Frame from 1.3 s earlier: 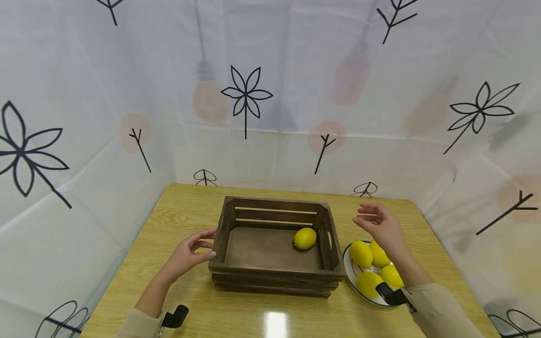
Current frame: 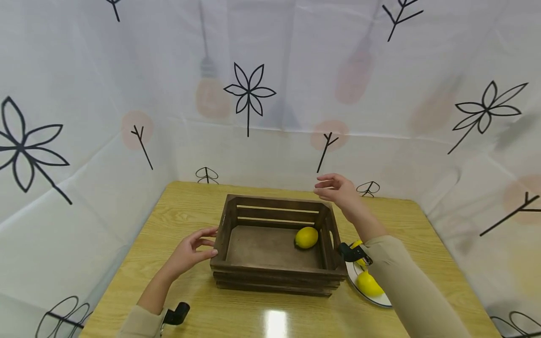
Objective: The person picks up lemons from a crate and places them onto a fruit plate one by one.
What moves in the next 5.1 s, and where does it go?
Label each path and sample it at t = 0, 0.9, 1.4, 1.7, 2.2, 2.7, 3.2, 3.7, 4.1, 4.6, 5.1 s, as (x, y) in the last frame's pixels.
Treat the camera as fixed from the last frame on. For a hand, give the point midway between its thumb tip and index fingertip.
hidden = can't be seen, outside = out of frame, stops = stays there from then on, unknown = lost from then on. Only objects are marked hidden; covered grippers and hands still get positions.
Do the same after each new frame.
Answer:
yellow lemon: (306, 238) (306, 238) (303, 237) (277, 237) (271, 243) (269, 241) (259, 226) (262, 208) (271, 195) (286, 186) (310, 182)
right hand: (324, 186) (301, 220) (299, 229) (287, 230) (278, 242) (276, 241) (267, 226) (272, 207) (282, 194) (298, 185) (323, 182)

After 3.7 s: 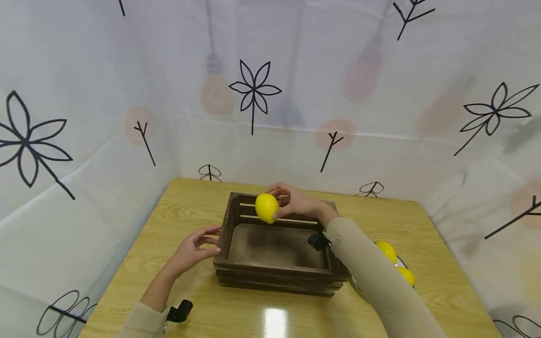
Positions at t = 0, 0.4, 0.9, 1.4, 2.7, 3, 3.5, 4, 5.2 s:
yellow lemon: (267, 207) (276, 195) (292, 187) (316, 183) (374, 219) (377, 231) (385, 253) (394, 276) (374, 282)
right hand: (276, 206) (287, 194) (303, 186) (329, 183) (387, 220) (390, 232) (398, 253) (409, 277) (389, 283)

